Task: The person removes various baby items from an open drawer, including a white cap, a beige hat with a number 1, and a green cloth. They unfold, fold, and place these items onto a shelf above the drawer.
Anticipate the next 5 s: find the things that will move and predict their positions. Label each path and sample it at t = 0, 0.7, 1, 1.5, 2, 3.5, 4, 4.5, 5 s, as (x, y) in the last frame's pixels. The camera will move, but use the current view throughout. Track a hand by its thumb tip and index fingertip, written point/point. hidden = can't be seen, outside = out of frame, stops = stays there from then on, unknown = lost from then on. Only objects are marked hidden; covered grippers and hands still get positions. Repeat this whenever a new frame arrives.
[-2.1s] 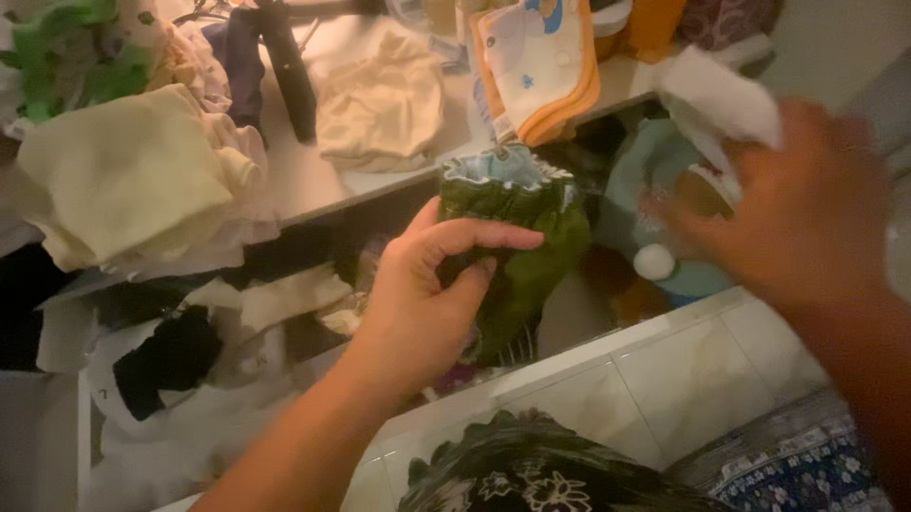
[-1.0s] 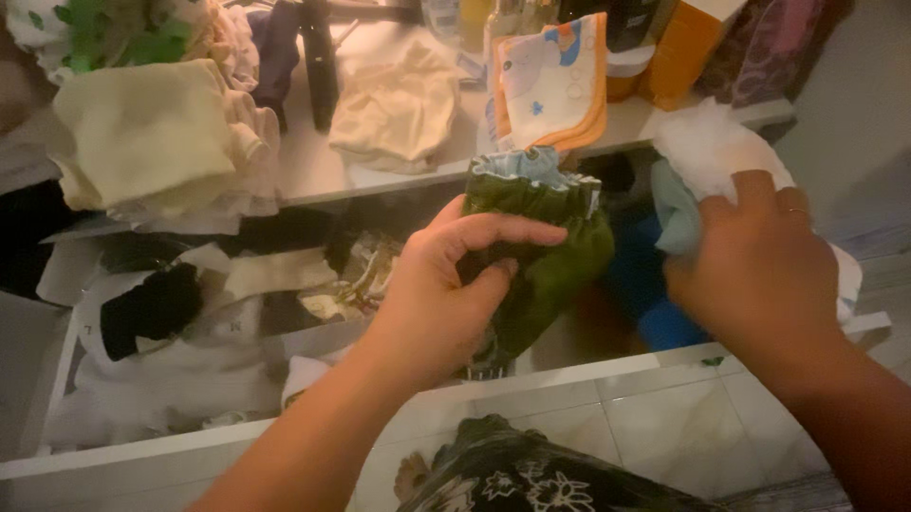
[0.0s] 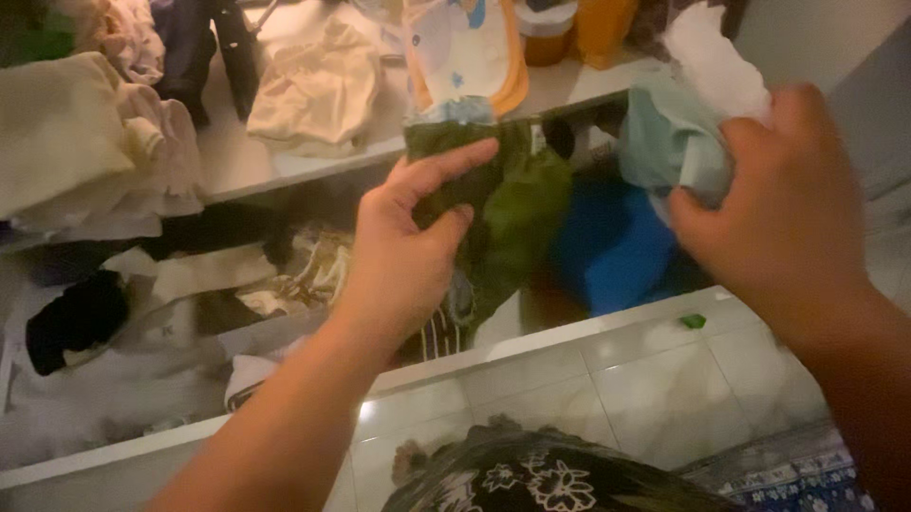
olive green baby garment: (498, 206) (527, 227) (513, 232) (525, 234) (521, 241) (591, 224) (616, 242) (631, 236) (633, 231)
white disposable diaper: (716, 68) (673, 134) (677, 128) (676, 124) (687, 124) hidden hidden hidden hidden
pale teal cap with red logo: (672, 142) (615, 175) (594, 187) (580, 160) (598, 169) hidden hidden hidden hidden
blue knitted hat: (615, 245) (615, 245) (615, 245) (615, 245) hidden (866, 186) (855, 197) (851, 204) (841, 194)
left hand: (464, 219)/(491, 147) (471, 257)/(529, 218) (464, 263)/(524, 211) (465, 271)/(531, 233) (462, 287)/(529, 249) (558, 228)/(624, 177) (601, 193)/(641, 140) (641, 258)/(600, 152) (627, 180)/(621, 144)
right hand: (679, 194)/(724, 143) (590, 268)/(625, 199) (600, 258)/(630, 196) (597, 256)/(625, 191) (619, 243)/(641, 187) (879, 152)/outside outside outside outside

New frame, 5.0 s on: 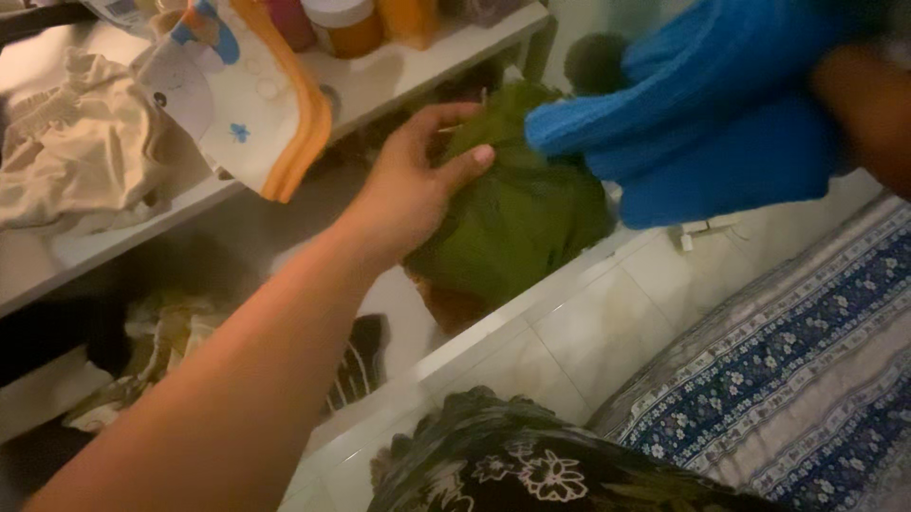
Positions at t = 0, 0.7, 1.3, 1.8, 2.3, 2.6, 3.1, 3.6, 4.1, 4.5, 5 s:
olive green baby garment: (515, 206) (501, 217) (467, 202) (461, 243) (496, 224) (484, 220) (478, 218) (474, 215) (472, 221) (472, 215) (474, 207)
pale teal cap with red logo: hidden outside outside (712, 23) (709, 21) (705, 23) (694, 13) outside outside outside (600, 16)
blue knitted hat: (697, 121) (680, 113) (639, 124) (641, 153) (635, 151) (631, 152) (620, 144) (612, 138) (599, 132) (587, 127) (544, 138)
left hand: (494, 156)/(481, 113) (472, 284)/(455, 239) (440, 166)/(430, 75) (505, 173)/(550, 152) (481, 232)/(413, 160) (476, 234)/(421, 232) (465, 234)/(401, 172) (473, 241)/(388, 247) (463, 237)/(399, 249) (468, 228)/(403, 247) (484, 267)/(435, 174)
right hand: (778, 86)/(814, 43) (757, 83)/(790, 40) (731, 86)/(766, 70) (744, 118)/(775, 79) (741, 115)/(765, 85) (736, 119)/(760, 99) (726, 110)/(738, 79) (730, 109)/(749, 75) (722, 106)/(738, 77) (712, 99)/(712, 67) (653, 114)/(662, 69)

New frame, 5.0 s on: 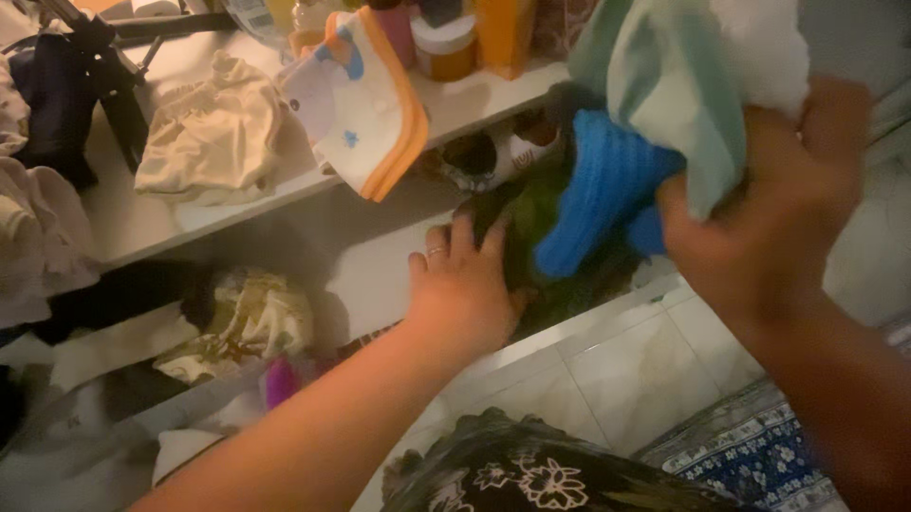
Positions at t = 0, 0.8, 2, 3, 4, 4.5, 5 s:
olive green baby garment: (530, 242) (513, 326) (513, 326) (513, 326) hidden hidden hidden
white disposable diaper: (762, 50) (640, 83) (733, 87) (704, 96) (734, 90) (770, 123) (688, 89)
beige party hat with number 1: hidden hidden hidden (633, 200) (705, 98) (734, 95) (644, 107)
pale teal cap with red logo: (669, 92) (590, 142) (613, 114) (553, 247) (574, 233) (578, 238) (569, 242)
blue knitted hat: (605, 188) (561, 226) (565, 253) hidden hidden hidden hidden
left hand: (529, 299)/(497, 208) (519, 139)/(580, 166) (570, 306)/(584, 210) (473, 217)/(482, 208) (577, 275)/(523, 152) (580, 289)/(599, 224) (584, 299)/(594, 223)
right hand: (709, 182)/(721, 143) (590, 225)/(617, 158) (667, 180)/(691, 150) (670, 201)/(689, 118) (747, 151)/(771, 129) (779, 151)/(803, 129) (692, 151)/(710, 121)

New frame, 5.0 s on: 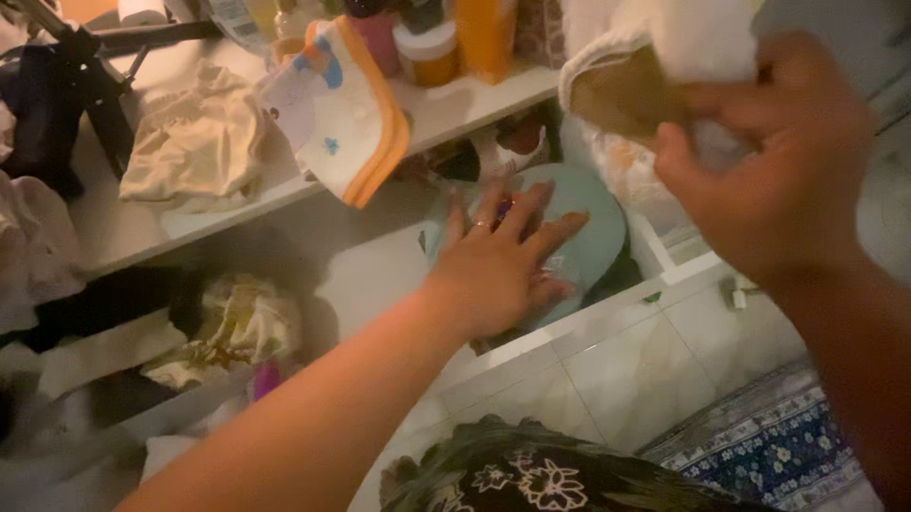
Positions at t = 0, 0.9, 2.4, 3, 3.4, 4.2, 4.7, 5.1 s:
white disposable diaper: (669, 78) (548, 101) (214, 278) (152, 260) (114, 270) outside outside hidden
beige party hat with number 1: (626, 97) (500, 207) (25, 399) (133, 376) (129, 381) outside outside outside
pale teal cap with red logo: (555, 235) (534, 214) stops
left hand: (571, 291)/(579, 215) (473, 226)/(503, 209) outside/(26, 386) (46, 380)/(113, 348) (49, 379)/(103, 353) outside outside outside
right hand: (674, 141)/(692, 110) (581, 202)/(575, 154) (258, 253)/(231, 226) (230, 283)/(222, 254) (170, 301)/(171, 278) outside outside outside

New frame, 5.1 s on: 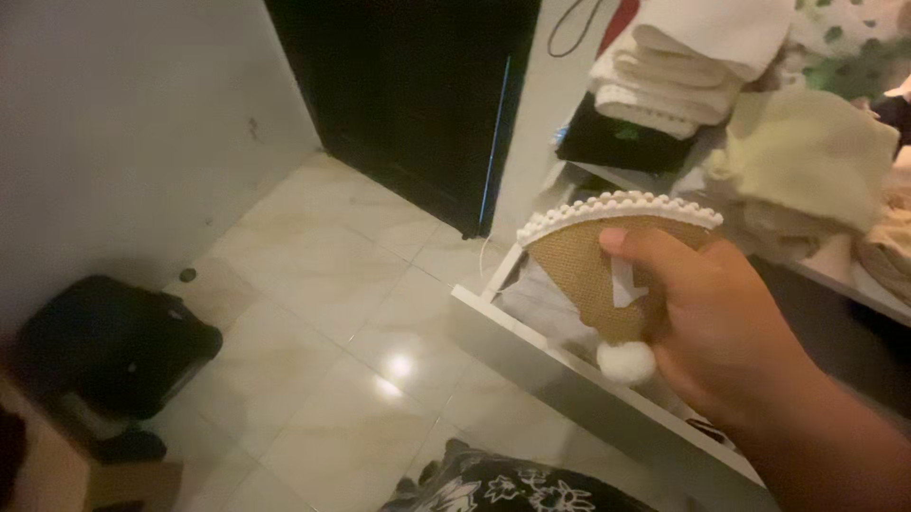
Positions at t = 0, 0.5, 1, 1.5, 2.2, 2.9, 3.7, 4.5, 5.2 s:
beige party hat with number 1: (619, 270) (655, 315) (739, 365) (833, 360) (866, 452) (902, 483) (862, 470) outside outside
left hand: (208, 365)/(224, 367) (554, 291)/(542, 257) (692, 353)/(677, 299) (752, 369)/(745, 286) (880, 433)/(888, 328) (876, 483)/outside (848, 457)/(851, 429) (751, 381)/(767, 358) (720, 345)/(716, 325)
right hand: (624, 237)/(600, 228) (682, 286)/(641, 274) (782, 356)/(729, 323) (862, 383)/(861, 353) (900, 490)/(877, 443) outside/(905, 486) outside/(909, 468) outside outside

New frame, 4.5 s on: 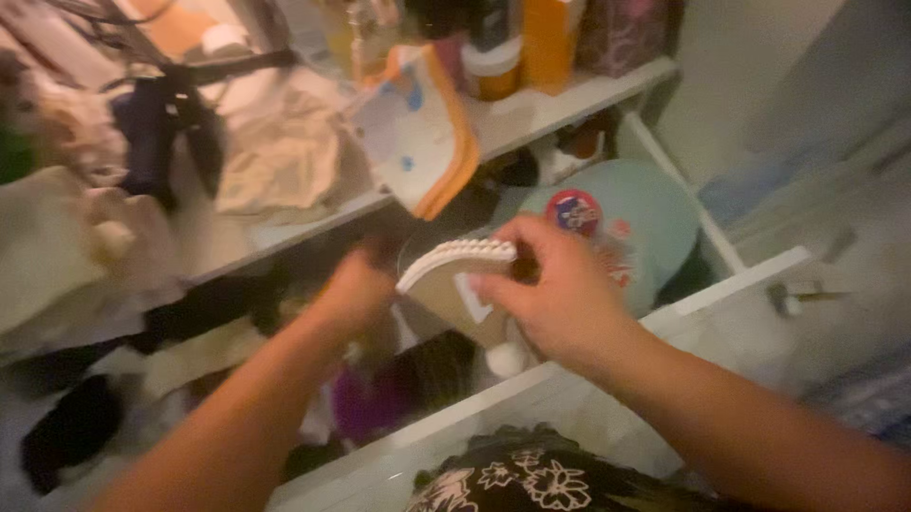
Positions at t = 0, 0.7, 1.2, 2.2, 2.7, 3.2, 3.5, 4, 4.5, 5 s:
beige party hat with number 1: (463, 292) (449, 310) (447, 311) (443, 295) (456, 290) (468, 289) (468, 285) (472, 280) (482, 278) (527, 250)
orange-trimmed printed washcloths: (416, 131) (416, 131) (416, 131) (416, 131) (385, 130) (381, 86) (399, 96) (421, 92) (422, 102) (378, 255)
left hand: (397, 275)/(403, 241) (404, 247)/(399, 231) (426, 238)/(419, 225) (379, 337)/(368, 323) (362, 162)/(335, 168) (343, 59)/(342, 87) (375, 77)/(346, 115) (399, 89)/(378, 126) (391, 98)/(395, 147) (339, 243)/(366, 250)
right hand: (473, 284)/(485, 265) (476, 310)/(476, 294) (474, 310)/(477, 292) (467, 282)/(467, 261) (481, 278)/(483, 258) (495, 280)/(499, 262) (494, 276)/(497, 257) (498, 273)/(503, 254) (506, 266)/(511, 248) (550, 220)/(535, 199)

